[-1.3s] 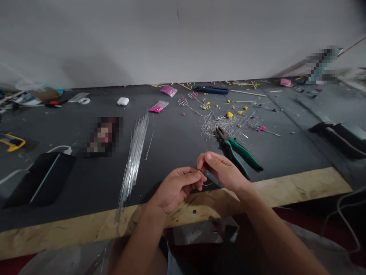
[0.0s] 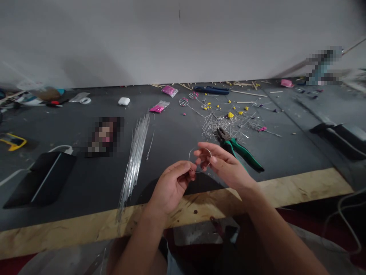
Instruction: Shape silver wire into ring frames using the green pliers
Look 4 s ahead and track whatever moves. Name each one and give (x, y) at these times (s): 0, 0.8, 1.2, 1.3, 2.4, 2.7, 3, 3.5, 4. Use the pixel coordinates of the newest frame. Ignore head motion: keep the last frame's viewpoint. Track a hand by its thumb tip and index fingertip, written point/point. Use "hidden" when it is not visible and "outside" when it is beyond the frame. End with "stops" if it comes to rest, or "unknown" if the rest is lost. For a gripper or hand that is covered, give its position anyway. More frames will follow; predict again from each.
curved silver wire ring: (200, 160) (206, 173) (206, 171) (205, 170) (205, 163) (206, 162) (208, 164) (206, 161) (199, 159)
left hand: (192, 164)/(195, 168) (196, 174)/(201, 178) (196, 174)/(201, 174) (196, 172)/(200, 175) (199, 171)/(201, 178) (198, 170)/(201, 175) (200, 171)/(204, 176) (199, 169)/(203, 174) (194, 166)/(197, 169)
right hand: (209, 160)/(201, 146) (217, 167)/(193, 160) (216, 163)/(195, 158) (216, 162)/(196, 155) (217, 154)/(202, 148) (220, 148)/(201, 146) (218, 145)/(205, 152) (218, 139)/(201, 144) (199, 178)/(199, 141)

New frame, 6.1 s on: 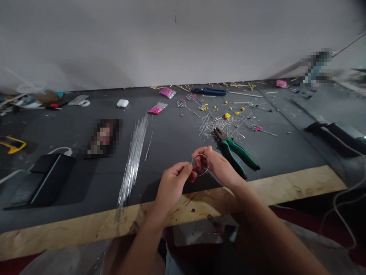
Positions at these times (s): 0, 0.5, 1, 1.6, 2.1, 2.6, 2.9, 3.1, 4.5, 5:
curved silver wire ring: (200, 165) (191, 157) (168, 168) (165, 163) (166, 151) (169, 147) (169, 146) (172, 147) (174, 153) (170, 153)
green-handled pliers: (232, 149) (232, 149) (232, 149) (235, 150) (209, 176) (202, 175) (199, 173) (198, 173) (199, 171) (196, 174)
left hand: (193, 165)/(197, 172) (190, 162)/(190, 158) (169, 163)/(170, 160) (164, 163)/(165, 164) (163, 151)/(163, 155) (164, 146)/(164, 148) (166, 147)/(167, 148) (168, 150)/(167, 148) (168, 158)/(168, 152) (174, 163)/(174, 155)
right hand: (206, 147)/(193, 157) (197, 156)/(198, 159) (229, 156)/(231, 148) (238, 157)/(232, 153) (217, 189)/(202, 176) (211, 185)/(204, 178) (207, 182)/(208, 178) (207, 183)/(206, 178) (202, 191)/(191, 175) (200, 192)/(193, 185)

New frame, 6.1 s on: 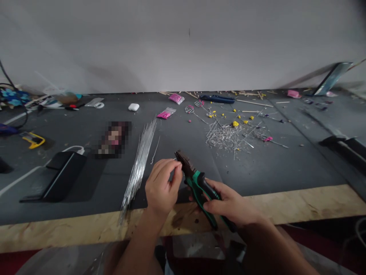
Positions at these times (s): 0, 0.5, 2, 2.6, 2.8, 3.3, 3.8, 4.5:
curved silver wire ring: hidden hidden hidden (185, 152) (204, 145) (186, 154) (185, 156) (191, 169)
green-handled pliers: (202, 188) (202, 186) (193, 193) (222, 174) (230, 163) (219, 176) (218, 181) (249, 154)
left hand: (177, 168)/(181, 165) (180, 167)/(185, 165) (170, 172)/(174, 166) (177, 157)/(177, 154) (177, 157)/(177, 155) (194, 160)/(187, 152) (181, 157)/(183, 154) (187, 158)/(191, 158)
right hand: (205, 208)/(193, 197) (206, 204)/(195, 197) (190, 213)/(188, 201) (221, 178)/(210, 173) (234, 169)/(227, 167) (225, 186)/(216, 181) (223, 189)/(214, 185) (243, 160)/(241, 160)

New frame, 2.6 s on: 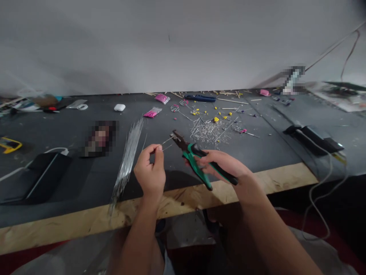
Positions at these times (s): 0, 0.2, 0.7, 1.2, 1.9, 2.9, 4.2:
curved silver wire ring: (166, 143) (183, 136) (168, 145) (167, 147) (174, 158) (190, 160) (180, 170)
green-handled pliers: (197, 158) (205, 149) (197, 161) (196, 166) (224, 144) (219, 148) (219, 148)
left hand: (159, 148)/(160, 145) (160, 148)/(161, 147) (174, 150)/(169, 143) (164, 148)/(166, 146) (170, 149)/(174, 150) (186, 163)/(186, 161) (176, 167)/(179, 171)
right hand: (197, 162)/(189, 159) (208, 154)/(203, 153) (200, 168)/(194, 166) (199, 170)/(193, 169) (219, 148)/(219, 149) (193, 159)/(193, 158) (184, 161)/(185, 164)

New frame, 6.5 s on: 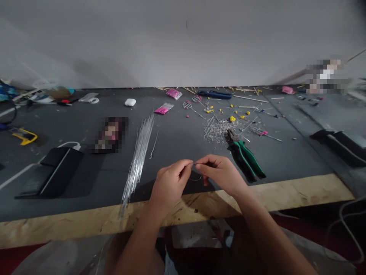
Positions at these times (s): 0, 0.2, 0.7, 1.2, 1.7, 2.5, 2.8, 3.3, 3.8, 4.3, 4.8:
curved silver wire ring: (195, 172) (194, 171) (194, 172) (194, 176) (193, 182) hidden hidden (200, 177) (202, 171) (201, 166) (196, 162)
left hand: (190, 167)/(193, 164) (189, 165)/(191, 163) (186, 168)/(188, 165) (187, 173)/(189, 171) (186, 178)/(189, 183) (190, 174)/(190, 179) (190, 176)/(190, 182) (190, 168)/(191, 175) (194, 166)/(197, 173) (196, 167)/(198, 174) (186, 160)/(186, 168)
right hand: (196, 167)/(195, 168) (199, 163)/(193, 164) (198, 164)/(195, 168) (195, 167)/(194, 172) (194, 175)/(193, 179) (196, 169)/(195, 173) (197, 171)/(196, 175) (195, 160)/(196, 172) (205, 153)/(197, 161) (205, 150)/(197, 160) (200, 171)/(196, 149)

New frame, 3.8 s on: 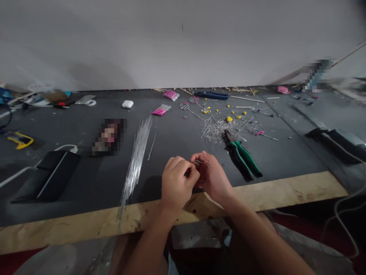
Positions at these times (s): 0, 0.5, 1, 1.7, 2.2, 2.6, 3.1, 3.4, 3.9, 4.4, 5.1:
curved silver wire ring: (199, 172) (198, 167) (193, 163) (193, 175) hidden hidden hidden (189, 164) (191, 158) (200, 155) (212, 161)
left hand: (192, 167)/(194, 174) (193, 167)/(196, 174) (183, 161)/(183, 168) (195, 177)/(191, 182) (197, 184)/(194, 187) (194, 179)/(196, 185) (191, 175)/(185, 183) (182, 164)/(183, 169) (183, 157)/(184, 159) (193, 159)/(195, 160) (205, 164)/(205, 173)
right hand: (202, 153)/(195, 161) (202, 151)/(194, 161) (197, 171)/(193, 150) (194, 173)/(192, 174) (195, 177)/(195, 183) (194, 177)/(194, 184) (191, 174)/(190, 179) (198, 159)/(193, 158) (202, 160)/(198, 155) (210, 152)/(197, 142) (210, 146)/(206, 159)

